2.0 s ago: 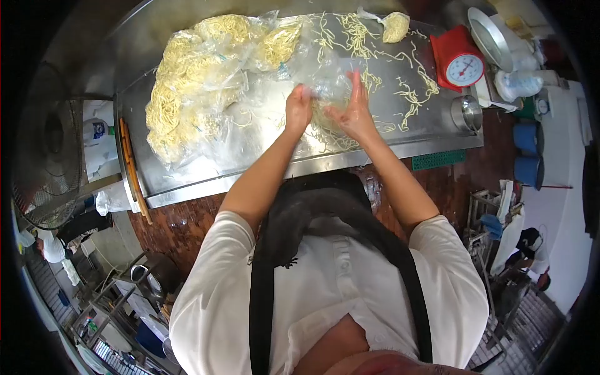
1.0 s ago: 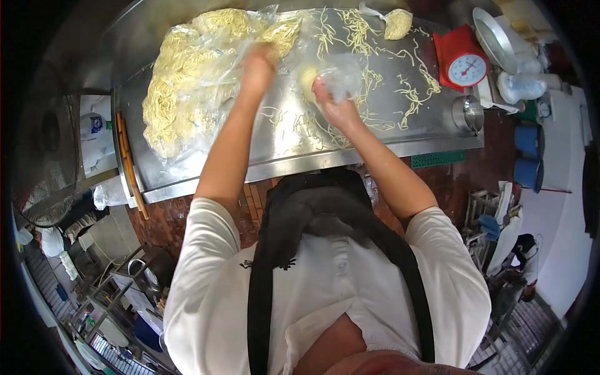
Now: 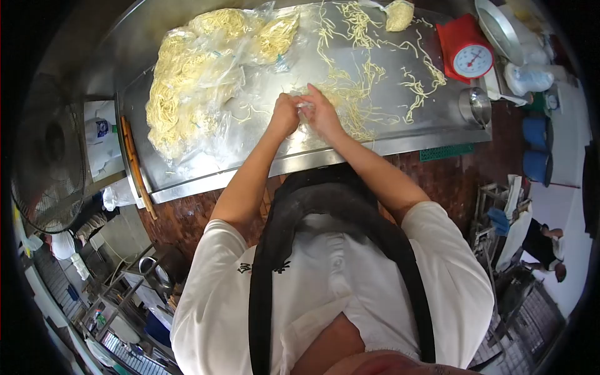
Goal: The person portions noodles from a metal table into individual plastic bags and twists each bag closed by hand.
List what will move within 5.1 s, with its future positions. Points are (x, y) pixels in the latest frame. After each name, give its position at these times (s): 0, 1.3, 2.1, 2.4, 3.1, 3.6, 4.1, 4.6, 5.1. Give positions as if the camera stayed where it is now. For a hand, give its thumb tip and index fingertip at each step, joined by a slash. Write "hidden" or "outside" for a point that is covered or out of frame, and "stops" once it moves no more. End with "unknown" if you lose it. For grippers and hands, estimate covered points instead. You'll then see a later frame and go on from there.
clear bag of noodles: (305, 122) (376, 26) stops
clear bag of noodles: hidden (216, 53) (302, 118) (303, 116) (320, 118) (326, 65) (299, 98) (305, 130) (326, 133)
left hand: (296, 109)/(302, 101) (200, 43)/(203, 39) (313, 124)/(301, 100) (293, 81)/(302, 83) (315, 100)/(309, 83) (275, 67)/(272, 77) (304, 125)/(304, 128) (298, 119)/(300, 106) (328, 128)/(331, 121)
right hand: (305, 109)/(308, 88) (352, 77)/(344, 56) (300, 119)/(296, 103) (303, 134)/(308, 73) (304, 81)/(298, 79) (314, 81)/(316, 72) (320, 110)/(318, 111) (308, 120)/(308, 108) (332, 118)/(332, 115)

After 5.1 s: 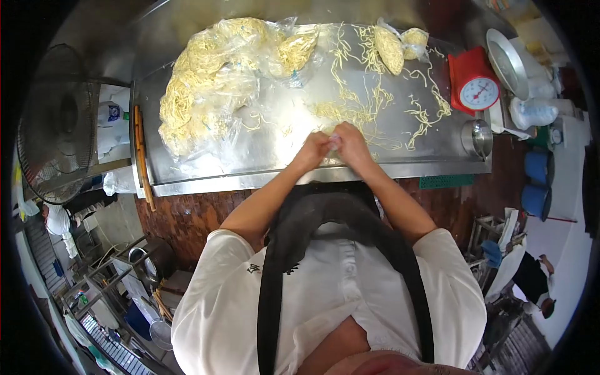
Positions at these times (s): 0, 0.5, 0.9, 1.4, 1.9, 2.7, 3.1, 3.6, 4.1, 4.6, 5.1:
clear bag of noodles: (330, 152) (398, 88) (406, 93) stops
clear bag of noodles: hidden (226, 56) (276, 68) (330, 122) (329, 103) (316, 94) (318, 138) (318, 152) (312, 152) (319, 154) (336, 138)
left hand: (332, 147)/(336, 140) (231, 50)/(225, 39) (257, 53)/(255, 47) (331, 119)/(331, 108) (311, 79)/(312, 66) (328, 102)/(339, 105) (311, 132)/(312, 129) (309, 144)/(309, 139) (309, 146)/(308, 144) (304, 143)/(305, 132) (340, 120)/(346, 108)
right hand: (337, 137)/(337, 135) (406, 106)/(412, 96) (300, 107)/(327, 57) (322, 121)/(322, 100) (323, 93)/(327, 80) (327, 133)/(326, 127) (320, 119)/(319, 113) (316, 141)/(320, 141) (311, 147)/(312, 134) (312, 152)/(304, 140) (347, 101)/(349, 102)

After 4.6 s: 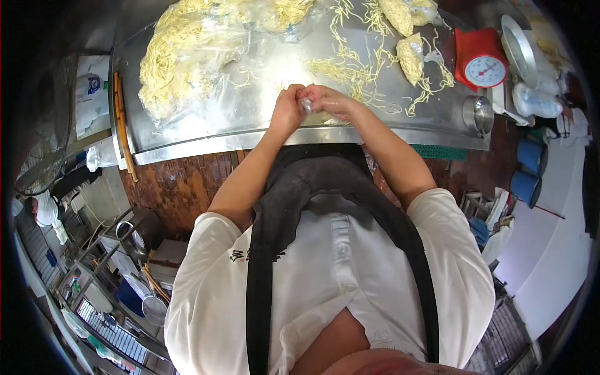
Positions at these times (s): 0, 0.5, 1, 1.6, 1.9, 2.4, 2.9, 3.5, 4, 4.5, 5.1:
clear bag of noodles: (314, 112) (333, 97) (418, 1) stops
clear bag of noodles: outside outside outside (328, 92) (328, 85) (333, 77) (334, 79) (337, 105) (315, 102) (319, 112) (353, 93)
left hand: (298, 100)/(300, 88) (342, 76)/(350, 64) outside (333, 103)/(331, 76) (318, 53)/(325, 48) (329, 59)/(313, 38) (281, 45)/(282, 45) (321, 75)/(338, 78) (306, 83)/(308, 82) (306, 102)/(308, 91) (364, 78)/(370, 65)
right hand: (308, 110)/(299, 97) (354, 55)/(356, 56) (378, 62)/(386, 44) (325, 84)/(326, 76) (318, 106)/(334, 60) (325, 54)/(324, 48) (333, 54)/(326, 43) (333, 100)/(329, 87) (317, 69)/(320, 63) (316, 100)/(318, 91) (373, 57)/(376, 53)

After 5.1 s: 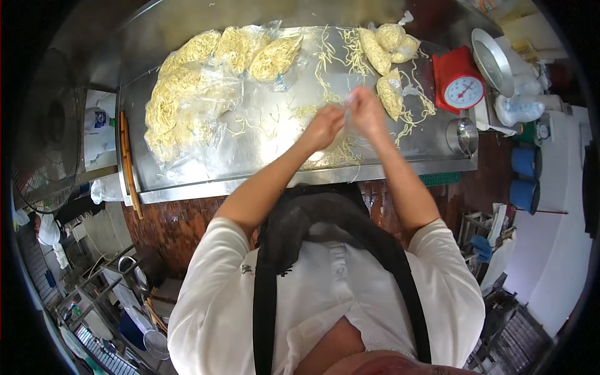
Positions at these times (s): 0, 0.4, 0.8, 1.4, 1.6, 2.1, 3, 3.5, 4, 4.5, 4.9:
clear bag of noodles: (337, 136) (403, 39) (406, 73) stops
clear bag of noodles: (276, 58) (279, 56) (293, 54) (289, 126) (283, 124) (296, 125) (289, 111) (298, 110) (299, 135) stops
left hand: (344, 122)/(349, 109) (277, 79)/(275, 73) (273, 33)/(275, 35) (268, 91)/(276, 95) (261, 100)/(252, 78) (280, 84)/(290, 85) (266, 94)/(258, 91) (299, 129)/(296, 134) (288, 136)/(296, 130) (289, 129)/(293, 118) (282, 127)/(282, 121)
right hand: (350, 101)/(352, 98) (398, 85)/(401, 76) (352, 104)/(359, 77) (298, 138)/(301, 112) (280, 112)/(288, 111) (288, 141)/(302, 86) (298, 111)/(294, 97) (306, 130)/(306, 130) (296, 119)/(297, 112) (297, 124)/(292, 108) (300, 135)/(295, 127)

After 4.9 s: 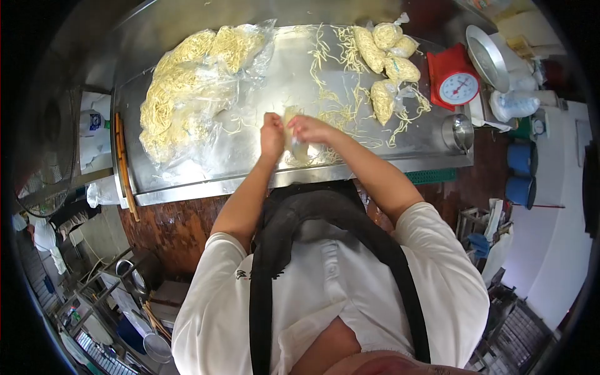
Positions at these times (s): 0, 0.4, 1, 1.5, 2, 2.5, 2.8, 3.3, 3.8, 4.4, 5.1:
clear bag of noodles: (295, 134) (302, 150) (306, 153) (368, 74) (423, 63) stops
clear bag of noodles: hidden hidden hidden (213, 96) (227, 87) (308, 135) (314, 122) (295, 89) (288, 85) (303, 146) (294, 147)
left hand: (278, 126)/(278, 119) (293, 137)/(291, 133) (302, 136)/(300, 133) (282, 107)/(271, 84) (213, 65)/(215, 63) (303, 124)/(300, 103) (305, 89)/(312, 92) (323, 130)/(296, 95) (298, 93)/(295, 96) (297, 128)/(295, 125) (282, 132)/(283, 122)
right hand: (296, 133)/(291, 125) (299, 137)/(300, 122) (310, 145)/(298, 130) (403, 61)/(404, 65) (290, 119)/(300, 81) (300, 133)/(293, 116) (302, 137)/(302, 114) (325, 67)/(315, 71) (304, 98)/(305, 86) (301, 116)/(301, 114) (288, 136)/(285, 125)

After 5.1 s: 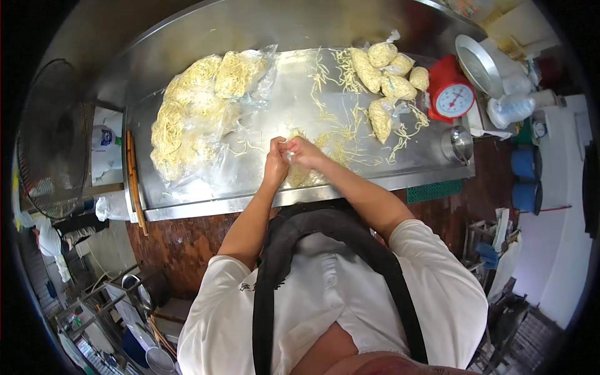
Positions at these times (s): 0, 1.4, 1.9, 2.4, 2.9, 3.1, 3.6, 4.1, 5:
clear bag of noodles: (297, 167) (370, 73) stops
clear bag of noodles: (218, 117) (213, 119) (210, 136) (270, 175) (262, 176) (279, 174) (279, 175) (264, 150) (276, 154)
left hand: (285, 152)/(285, 143) (213, 113)/(213, 110) (202, 95)/(206, 101) (262, 159)/(256, 139) (268, 141)/(263, 131) (255, 161)/(250, 136) (263, 135)/(271, 130) (259, 161)/(251, 141) (276, 198)/(265, 170)
right hand: (291, 156)/(288, 145) (268, 156)/(267, 143) (245, 152)/(257, 126) (250, 157)/(250, 152) (255, 167)/(268, 144) (267, 162)/(266, 156) (264, 166)/(268, 147) (277, 130)/(277, 126) (290, 136)/(288, 134)

